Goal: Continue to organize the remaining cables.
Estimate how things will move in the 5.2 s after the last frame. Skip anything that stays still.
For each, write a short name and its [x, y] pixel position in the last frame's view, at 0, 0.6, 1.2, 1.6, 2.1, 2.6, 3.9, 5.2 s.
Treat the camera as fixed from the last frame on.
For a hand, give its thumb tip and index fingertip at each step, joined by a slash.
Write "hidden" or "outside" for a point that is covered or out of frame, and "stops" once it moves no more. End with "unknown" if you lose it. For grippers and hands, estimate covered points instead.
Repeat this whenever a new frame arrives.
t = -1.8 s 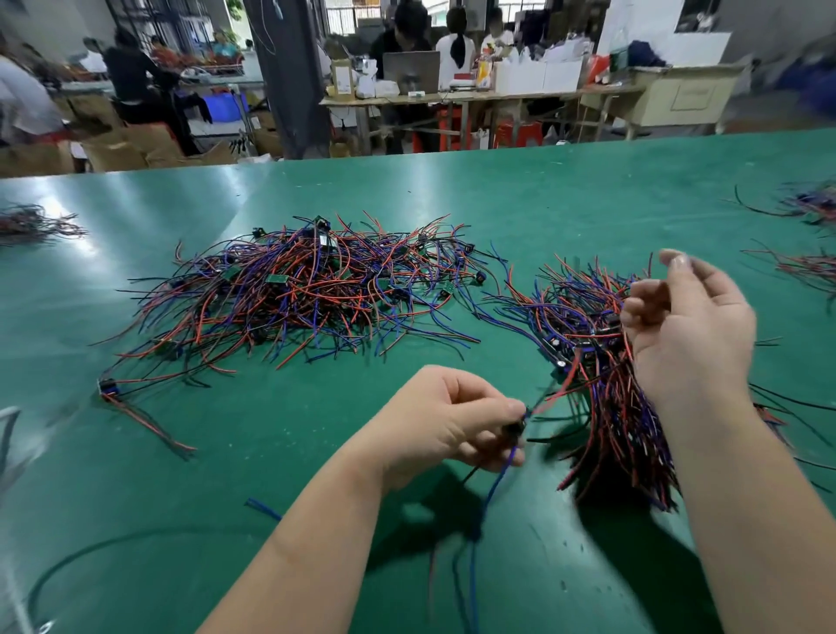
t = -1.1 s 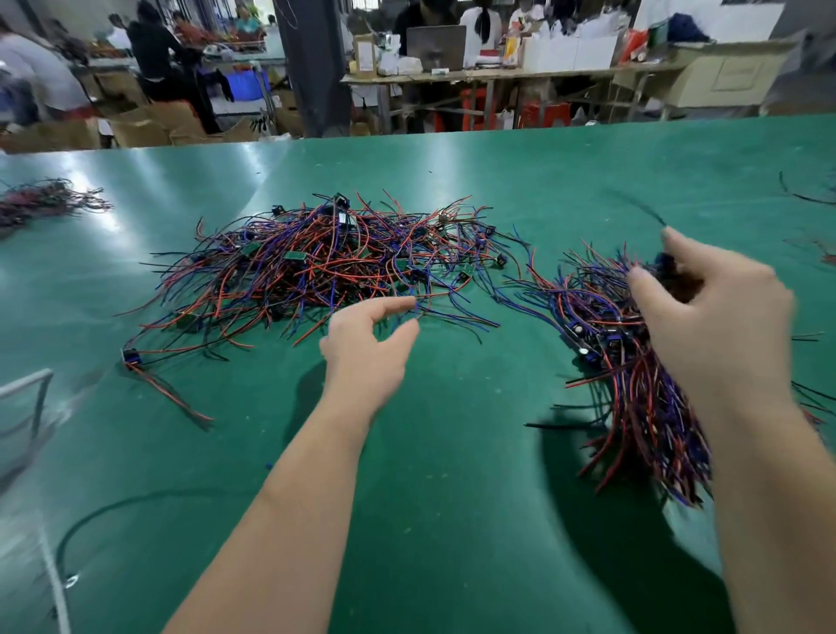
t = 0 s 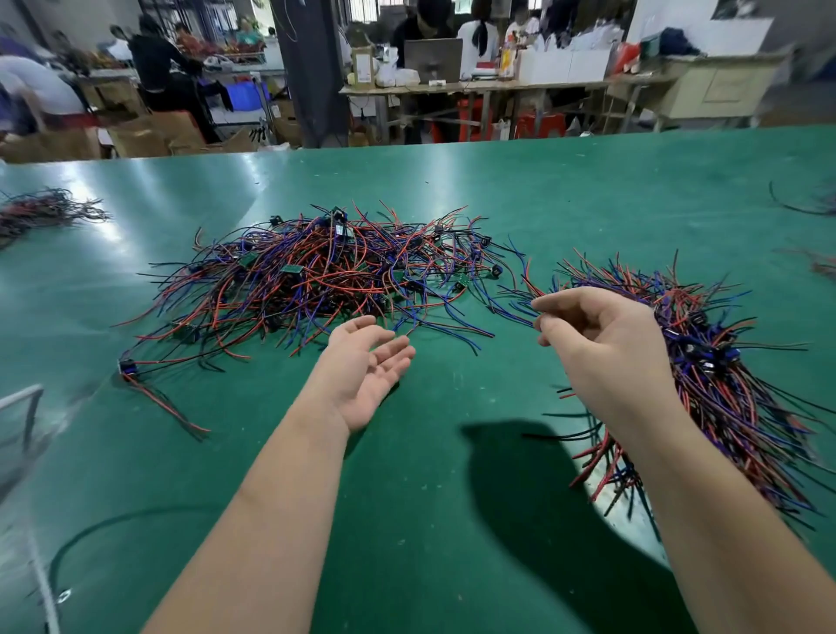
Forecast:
small circuit module with colored wires: hidden hidden [531, 369] [492, 344] [457, 327] [432, 303] [463, 323] [512, 430]
left hand: [390, 334]/[380, 321] [391, 312]/[405, 312] [522, 395]/[552, 384] [459, 335]/[496, 347] [468, 329]/[466, 328] [428, 298]/[450, 290] [464, 319]/[476, 311] [542, 420]/[528, 434]
right hand: [540, 315]/[529, 308] [533, 320]/[519, 312] [521, 307]/[492, 322] [513, 357]/[505, 327] [477, 442]/[439, 418] [578, 308]/[522, 315] [570, 301]/[562, 281] [585, 277]/[595, 285]

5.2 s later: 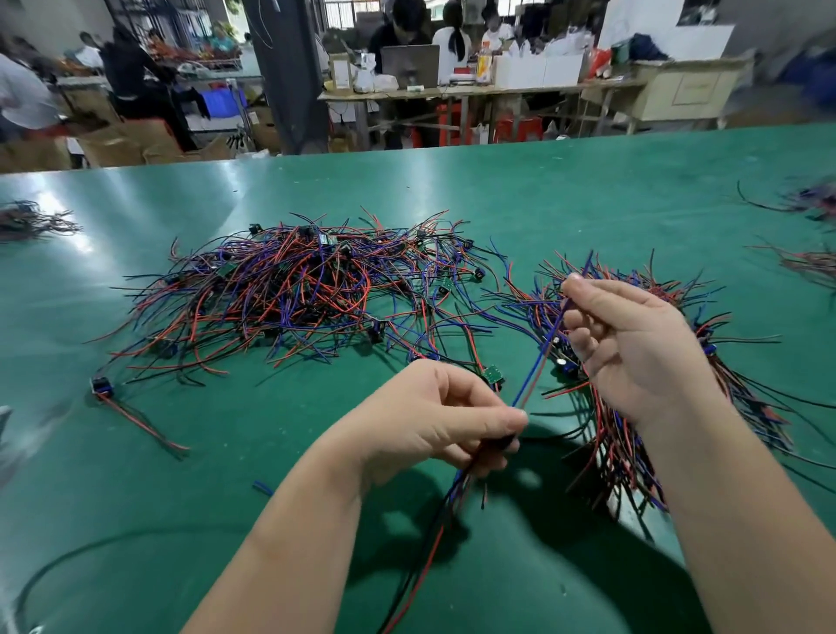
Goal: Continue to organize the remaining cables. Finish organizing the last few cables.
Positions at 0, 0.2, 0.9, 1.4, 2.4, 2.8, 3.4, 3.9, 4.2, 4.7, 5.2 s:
small circuit module with colored wires: [500, 434] [480, 395] [588, 263] hidden hidden hidden hidden hidden hidden hidden hidden
small circuit module with colored wires: hidden hidden [440, 367] [443, 377] [503, 343] [440, 326] [502, 370] [520, 440] [497, 386] [510, 382] [478, 333]
left hand: [530, 423]/[516, 437] [497, 378]/[489, 400] [454, 362]/[456, 345] [458, 388]/[469, 367] [507, 343]/[515, 352] [454, 325]/[455, 332] [510, 377]/[505, 391] [521, 454]/[507, 446] [507, 403]/[497, 414] [524, 425]/[516, 405] [504, 347]/[490, 344]
right hand: [567, 278]/[577, 286] [643, 259]/[646, 258] [590, 268]/[591, 248] [547, 307]/[531, 301] [509, 328]/[493, 318] [489, 348]/[488, 329] [535, 307]/[521, 320] [578, 270]/[585, 290] [495, 357]/[496, 358] [571, 282]/[549, 297] [480, 337]/[484, 323]

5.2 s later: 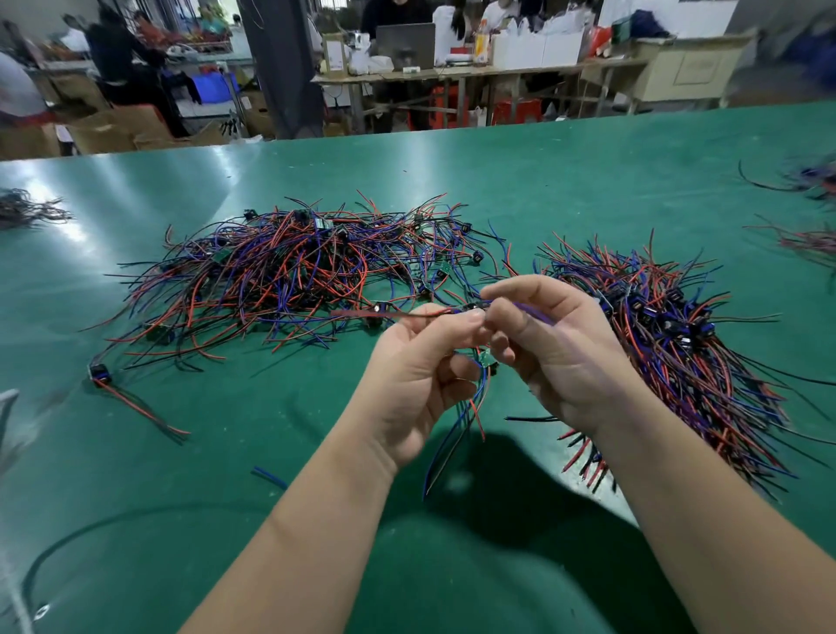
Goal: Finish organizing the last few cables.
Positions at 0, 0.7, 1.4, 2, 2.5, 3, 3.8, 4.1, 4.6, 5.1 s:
small circuit module with colored wires: [475, 311] [509, 367] [469, 348] hidden hidden hidden hidden hidden hidden hidden
small circuit module with colored wires: [489, 367] [489, 367] [489, 367] [489, 367] [494, 301] [502, 310] [451, 290] [463, 298] [533, 324] [505, 350]
left hand: [502, 325]/[488, 322] [521, 386]/[512, 383] [476, 346]/[483, 334] [493, 374]/[439, 385] [480, 336]/[484, 340] [506, 325]/[507, 332] [430, 273]/[477, 283] [462, 294]/[471, 304] [512, 328]/[526, 348] [514, 363]/[499, 384]
right hand: [478, 316]/[482, 302] [514, 291]/[514, 312] [467, 328]/[466, 309] [588, 277]/[590, 254] [491, 296]/[480, 335] [505, 297]/[506, 302] [533, 296]/[533, 274] [487, 314]/[472, 297] [533, 274]/[521, 294] [492, 318]/[487, 330]

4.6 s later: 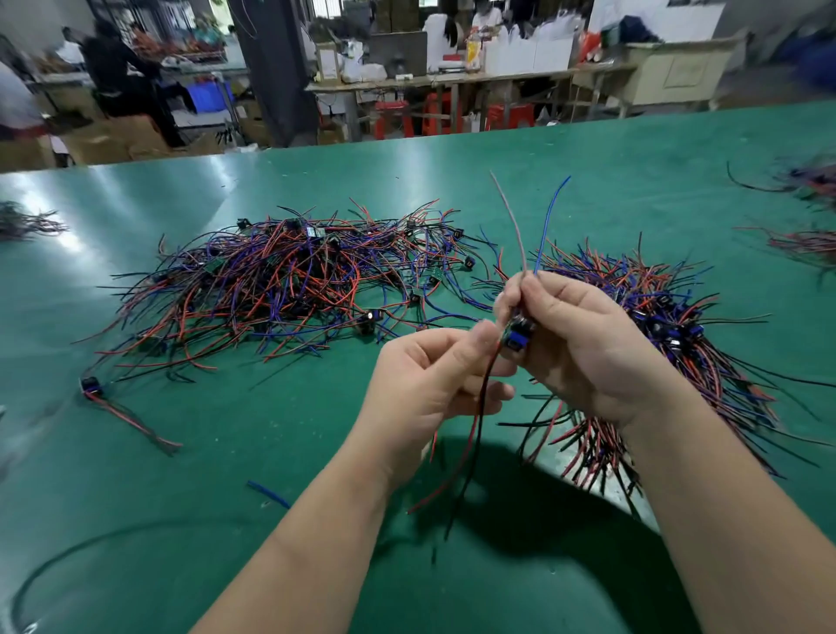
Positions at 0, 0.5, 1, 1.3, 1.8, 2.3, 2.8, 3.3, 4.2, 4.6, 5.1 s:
small circuit module with colored wires: [519, 332] [493, 357] [537, 437] [475, 334] [637, 268] hidden hidden hidden hidden hidden hidden
small circuit module with colored wires: [420, 339] [420, 339] [420, 339] [420, 339] [420, 339] [488, 278] [517, 306] [516, 404] [459, 310] [537, 332] [537, 444]
left hand: [499, 335]/[514, 355] [503, 369]/[488, 391] [539, 462]/[514, 464] [489, 350]/[478, 363] [466, 391]/[452, 362] [490, 365]/[481, 349] [512, 405]/[489, 356] [533, 411]/[518, 426] [463, 316]/[448, 327] [524, 365]/[527, 351] [556, 464]/[532, 459]
right hand: [519, 281]/[507, 301] [481, 325]/[477, 337] [574, 249]/[550, 272] [524, 262]/[518, 279] [640, 225]/[635, 229] [487, 304]/[475, 333] [526, 278]/[502, 275] [523, 282]/[525, 299] [483, 336]/[472, 321] [517, 292]/[507, 314] [580, 252]/[566, 266]

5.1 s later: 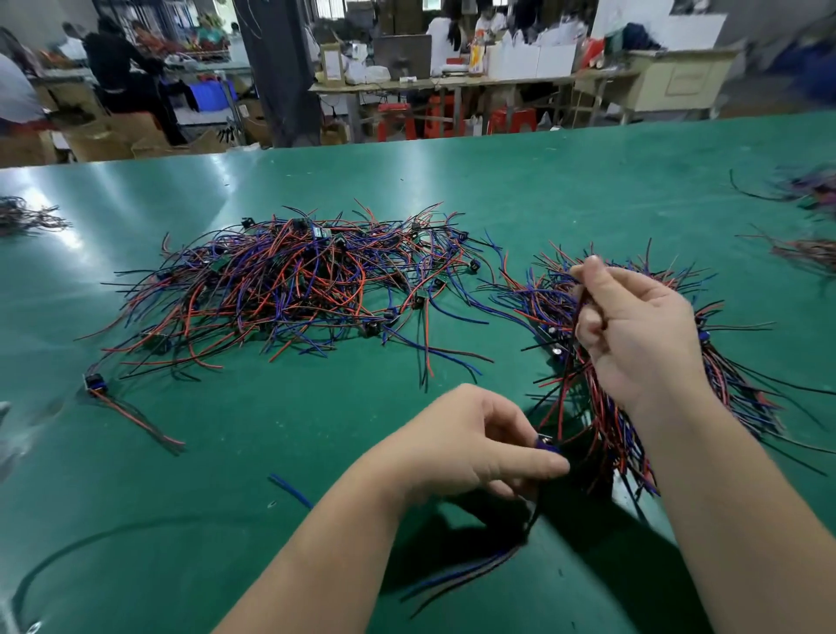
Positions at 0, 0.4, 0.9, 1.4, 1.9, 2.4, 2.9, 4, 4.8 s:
small circuit module with colored wires: [546, 448] [470, 350] hidden hidden hidden hidden hidden hidden hidden
small circuit module with colored wires: [418, 302] [418, 302] [418, 302] [507, 338] [466, 324] [477, 330] [507, 346] [540, 442] [456, 301]
left hand: [564, 469]/[540, 463] [475, 340]/[473, 361] [441, 370]/[423, 367] [515, 374]/[521, 381] [476, 326]/[476, 328] [475, 321]/[509, 361] [517, 345]/[541, 376] [549, 463]/[546, 477] [449, 305]/[469, 319]
right hand: [589, 257]/[575, 272] [458, 366]/[458, 333] [615, 268]/[639, 231] [504, 294]/[476, 312] [447, 418]/[449, 435] [492, 315]/[465, 329] [506, 328]/[493, 327] [590, 261]/[585, 263] [470, 365]/[474, 324]

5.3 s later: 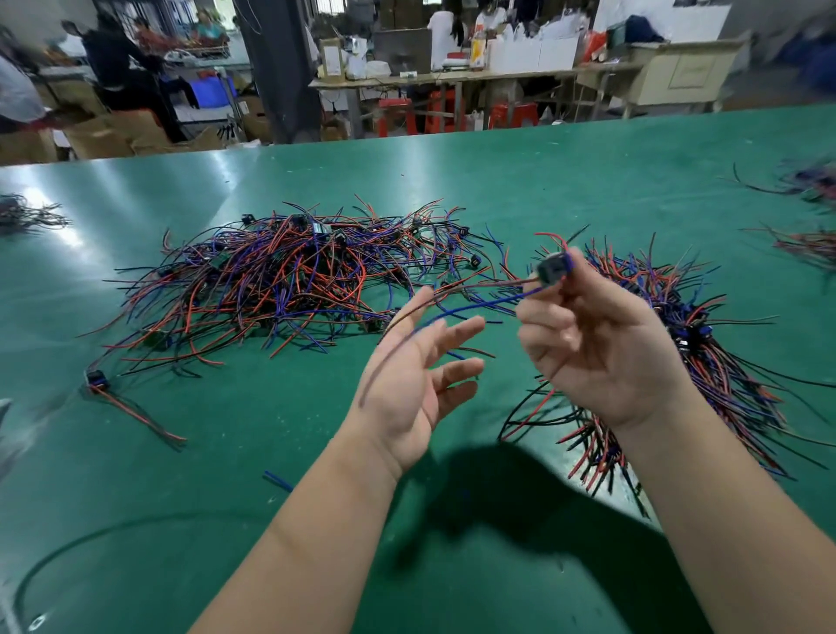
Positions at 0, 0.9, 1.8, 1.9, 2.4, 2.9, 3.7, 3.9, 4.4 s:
small circuit module with colored wires: [554, 268] [509, 404] [641, 212] [697, 194] [646, 278] hidden hidden hidden hidden
small circuit module with colored wires: [390, 329] [390, 329] [390, 329] [390, 329] [390, 329] [429, 400] [431, 315] [442, 309] [487, 328]
left hand: [448, 320]/[445, 284] [539, 411]/[515, 431] [464, 385]/[461, 368] [473, 393]/[458, 367] [464, 380]/[444, 379] [485, 386]/[457, 387] [452, 312]/[417, 278] [451, 314]/[428, 265] [475, 323]/[478, 286]
right hand: [560, 253]/[550, 269] [596, 250]/[587, 256] [638, 211]/[641, 193] [695, 189]/[699, 176] [633, 243]/[643, 233] [631, 253]/[623, 246] [493, 325]/[481, 324] [495, 321]/[479, 320] [515, 290]/[486, 293]

